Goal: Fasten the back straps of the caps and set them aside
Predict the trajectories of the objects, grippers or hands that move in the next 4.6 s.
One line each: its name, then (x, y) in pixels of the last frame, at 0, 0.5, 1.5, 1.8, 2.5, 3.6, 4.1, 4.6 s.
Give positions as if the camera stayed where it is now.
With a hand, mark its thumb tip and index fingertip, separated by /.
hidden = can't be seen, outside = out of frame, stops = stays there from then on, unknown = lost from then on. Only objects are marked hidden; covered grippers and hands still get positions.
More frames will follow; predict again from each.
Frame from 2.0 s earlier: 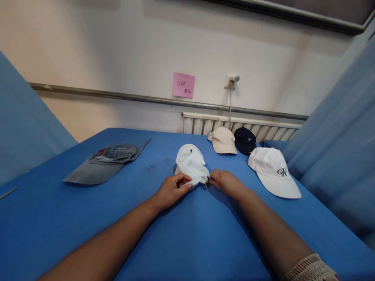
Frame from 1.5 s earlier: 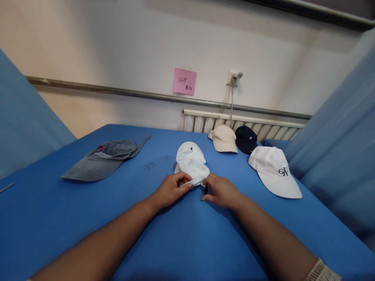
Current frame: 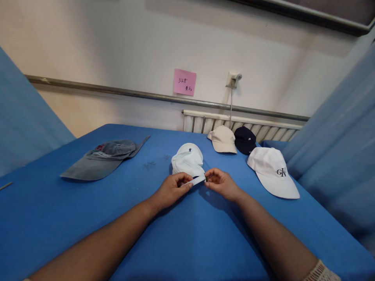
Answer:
left hand: (194, 185)/(194, 185) (194, 183)/(193, 184) (194, 186)/(194, 188) (194, 186)/(193, 189) (194, 186)/(192, 191) (195, 186)/(195, 191) (197, 188)/(197, 194) (194, 187)/(195, 189)
right hand: (204, 185)/(205, 178) (210, 183)/(206, 179) (208, 184)/(203, 180) (207, 185)/(202, 182) (204, 187)/(200, 185) (201, 188)/(199, 185) (200, 192)/(198, 189) (202, 189)/(199, 185)

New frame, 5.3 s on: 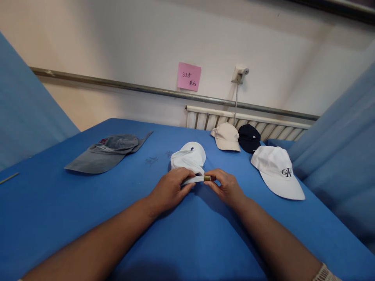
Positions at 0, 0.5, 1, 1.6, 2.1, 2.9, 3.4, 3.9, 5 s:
left hand: (193, 185)/(195, 180) (195, 186)/(197, 177) (194, 183)/(196, 181) (195, 182)/(196, 181) (195, 183)/(197, 184) (194, 182)/(197, 179) (197, 187)/(200, 181) (186, 183)/(186, 182) (195, 183)/(195, 176)

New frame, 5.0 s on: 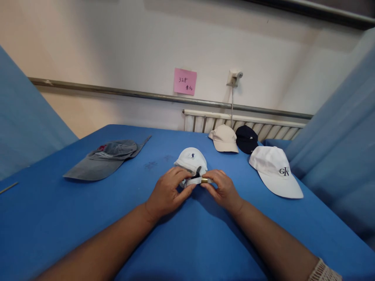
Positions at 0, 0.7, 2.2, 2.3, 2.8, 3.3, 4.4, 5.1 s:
left hand: (194, 186)/(194, 179) (193, 184)/(194, 182) (197, 187)/(195, 191) (197, 187)/(195, 191) (197, 188)/(195, 191) (198, 187)/(197, 189) (191, 184)/(199, 174) (189, 185)/(193, 185)
right hand: (203, 185)/(202, 179) (197, 187)/(201, 177) (209, 177)/(206, 179) (209, 177)/(206, 180) (212, 176)/(216, 175) (205, 187)/(201, 185) (199, 195)/(198, 191) (198, 191)/(196, 191)

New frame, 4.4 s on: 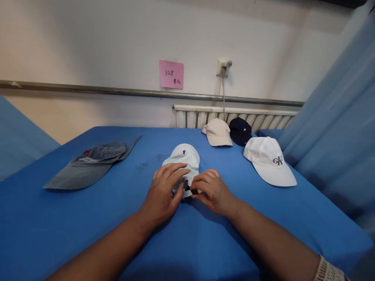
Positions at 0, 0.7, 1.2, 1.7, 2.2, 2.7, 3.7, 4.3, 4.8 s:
left hand: (183, 185)/(190, 174) (182, 186)/(185, 185) (182, 188)/(187, 187) (182, 189)/(187, 187) (183, 189)/(187, 188) (184, 189)/(187, 189) (192, 197)/(193, 184) (193, 195)/(196, 189) (189, 190)/(192, 185)
right hand: (193, 195)/(191, 192) (190, 192)/(189, 191) (198, 183)/(197, 186) (195, 186)/(195, 188) (191, 188)/(197, 191) (192, 188)/(198, 193) (196, 182)/(196, 193) (198, 181)/(197, 190) (201, 176)/(202, 181)

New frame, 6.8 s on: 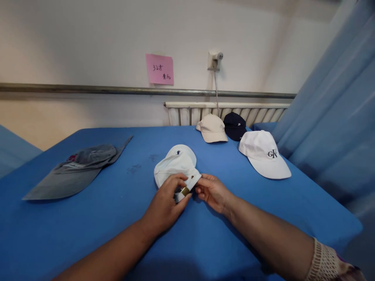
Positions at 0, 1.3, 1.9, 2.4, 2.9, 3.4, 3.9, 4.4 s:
pale blue baseball cap with small dark logo: (176, 165) (168, 159) (167, 157) (170, 160) (170, 160) (170, 162) stops
left hand: (187, 195)/(187, 189) (171, 176)/(167, 169) (171, 175)/(169, 169) (178, 180)/(176, 176) (177, 181)/(176, 177) (179, 186)/(181, 181) (171, 190)/(174, 190) (171, 189)/(172, 187)
right hand: (194, 178)/(193, 179) (183, 170)/(183, 170) (182, 165)/(183, 165) (184, 172)/(191, 169) (184, 174)/(190, 172) (185, 177)/(190, 174) (184, 187)/(178, 187) (181, 190)/(179, 189)

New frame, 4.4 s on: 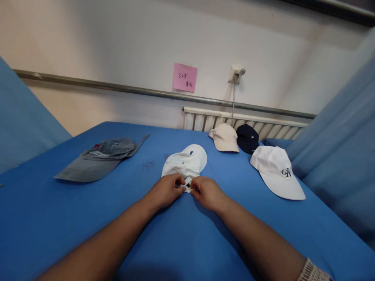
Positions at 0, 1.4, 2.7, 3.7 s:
left hand: (183, 189)/(184, 187) (189, 185)/(193, 183) (186, 189)/(187, 186) (183, 187)/(187, 188)

